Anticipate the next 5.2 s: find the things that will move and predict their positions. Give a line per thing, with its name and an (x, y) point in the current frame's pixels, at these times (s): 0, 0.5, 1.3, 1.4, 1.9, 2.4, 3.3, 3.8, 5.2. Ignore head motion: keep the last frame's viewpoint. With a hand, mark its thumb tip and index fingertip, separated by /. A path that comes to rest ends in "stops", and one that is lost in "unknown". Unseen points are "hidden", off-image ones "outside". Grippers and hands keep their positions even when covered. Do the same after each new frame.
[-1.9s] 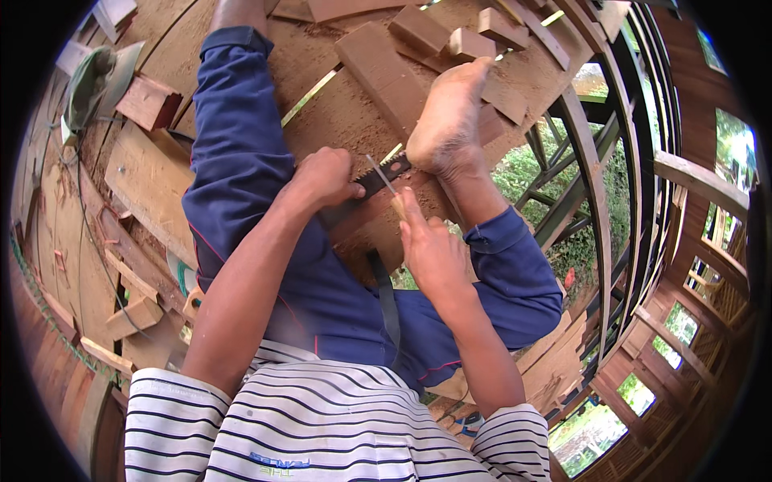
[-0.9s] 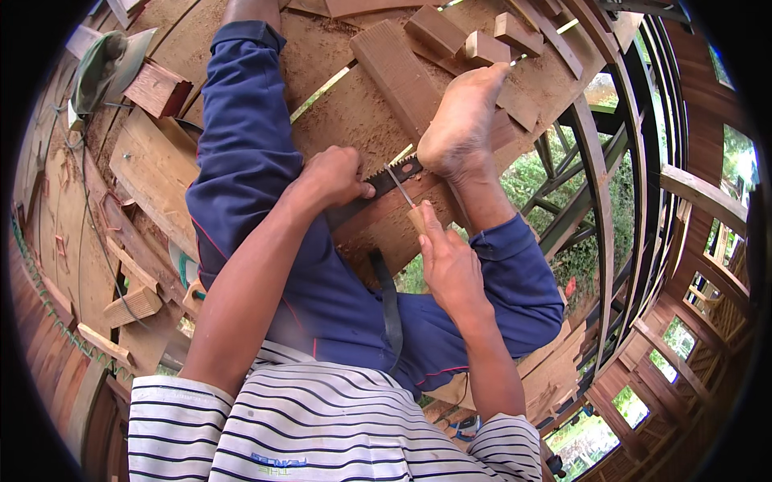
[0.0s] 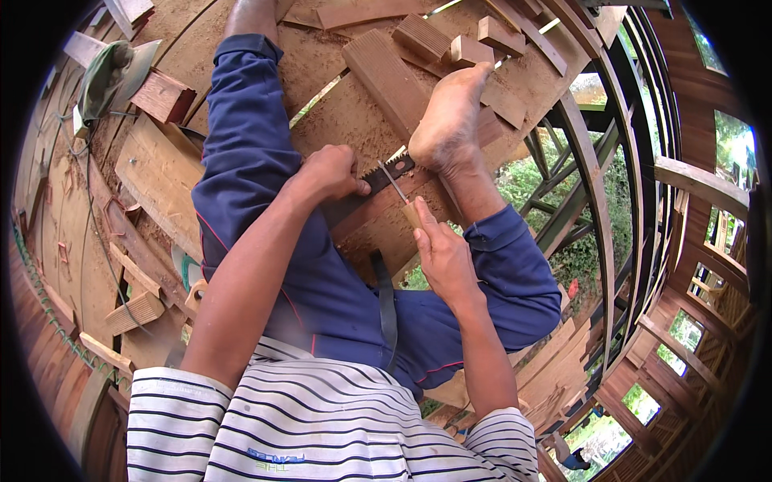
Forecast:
metal file with wooden handle: (407, 201) (406, 205) (406, 211) (407, 206) (408, 207) (386, 178) (410, 200) (378, 167) (411, 136)
right hand: (417, 232)/(418, 197) (415, 238)/(418, 199) (416, 250)/(420, 214) (417, 244)/(420, 209) (421, 242)/(419, 205) (395, 208)/(397, 171) (424, 240)/(424, 199) (395, 208)/(394, 163) (421, 177)/(423, 135)

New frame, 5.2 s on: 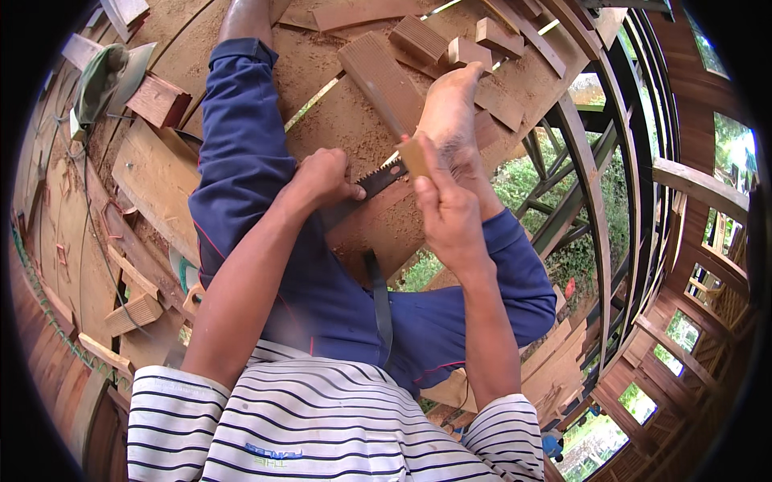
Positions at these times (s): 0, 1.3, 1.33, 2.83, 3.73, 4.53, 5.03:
metal file with wooden handle: (407, 143) (400, 196) (400, 196) (404, 219) (371, 171) (395, 216) (372, 144)
right hand: (416, 185)/(418, 143) (416, 224)/(418, 185) (416, 229)/(418, 190) (421, 254)/(420, 219) (387, 206)/(391, 169) (406, 249)/(409, 211) (380, 184)/(390, 138)

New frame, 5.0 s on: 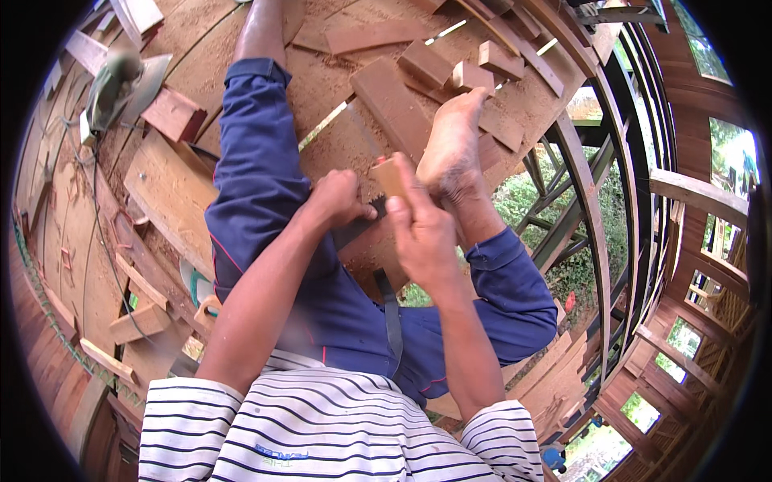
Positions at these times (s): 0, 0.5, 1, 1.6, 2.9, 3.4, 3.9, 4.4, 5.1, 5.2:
metal file with wooden handle: (382, 165) (405, 225) (402, 232) (405, 221) (383, 205) (396, 225) (399, 227) (377, 201) (399, 230) (397, 230)
right hand: (390, 203)/(399, 159) (414, 258)/(419, 221) (411, 265)/(415, 225) (411, 256)/(417, 218) (393, 245)/(392, 207) (409, 258)/(415, 221) (411, 258)/(411, 222) (389, 233)/(389, 197) (408, 261)/(411, 222) (406, 264)/(409, 223)

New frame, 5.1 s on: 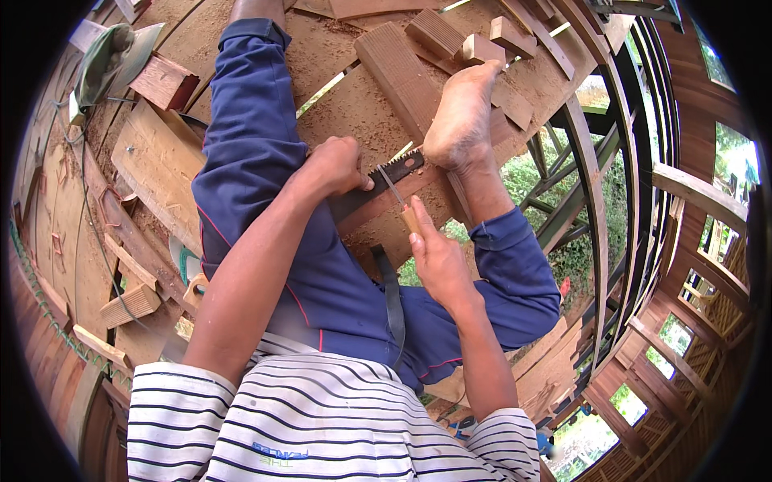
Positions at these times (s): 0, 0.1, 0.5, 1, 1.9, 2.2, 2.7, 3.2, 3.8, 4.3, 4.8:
metal file with wooden handle: (403, 204) (401, 204) (379, 164) (402, 202) (402, 211) (373, 164) (405, 202) (400, 203) (410, 173) (399, 203) (385, 184)
right hand: (412, 237)/(417, 196) (410, 240)/(414, 198) (387, 193)/(392, 153) (411, 232)/(411, 193) (410, 244)/(408, 203) (387, 202)/(387, 162) (413, 230)/(411, 192) (409, 238)/(407, 200) (417, 214)/(421, 173) (402, 232)/(406, 195) (393, 223)/(393, 184)

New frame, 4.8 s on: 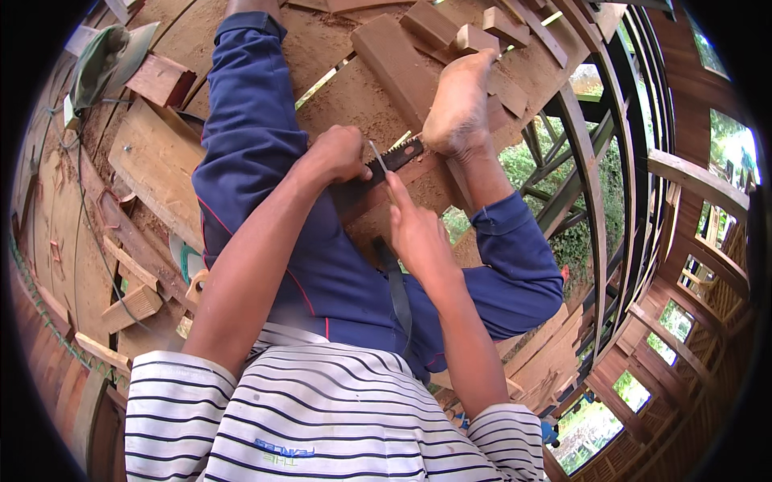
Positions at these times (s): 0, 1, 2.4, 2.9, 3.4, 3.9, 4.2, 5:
metal file with wooden handle: (386, 172) (397, 191) (389, 193) (402, 175) (391, 197) (399, 137) (394, 197) (414, 136)
right hand: (395, 211)/(394, 172) (404, 230)/(403, 191) (392, 230)/(393, 190) (407, 211)/(412, 168) (394, 235)/(398, 193) (402, 177)/(407, 134) (402, 232)/(403, 193) (419, 179)/(424, 135)

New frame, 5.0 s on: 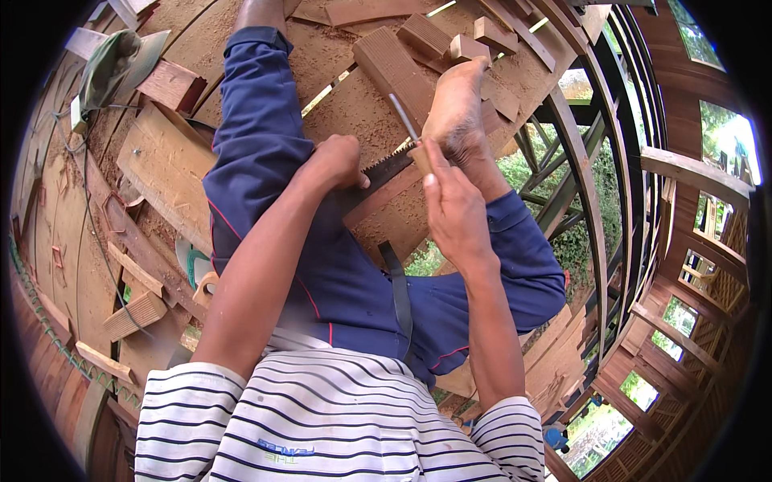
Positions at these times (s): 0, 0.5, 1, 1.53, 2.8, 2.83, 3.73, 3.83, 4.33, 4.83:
metal file with wooden handle: (415, 141) (398, 196) (374, 157) (392, 205) (391, 209) (390, 209) (444, 187) (399, 205) (400, 192) (389, 203)
right hand: (421, 181)/(424, 141) (411, 233)/(414, 193) (385, 188)/(390, 151) (397, 239)/(400, 200) (399, 246)/(398, 207) (397, 248)/(397, 208) (430, 225)/(461, 187) (398, 240)/(409, 206) (407, 228)/(416, 191) (397, 240)/(401, 198)

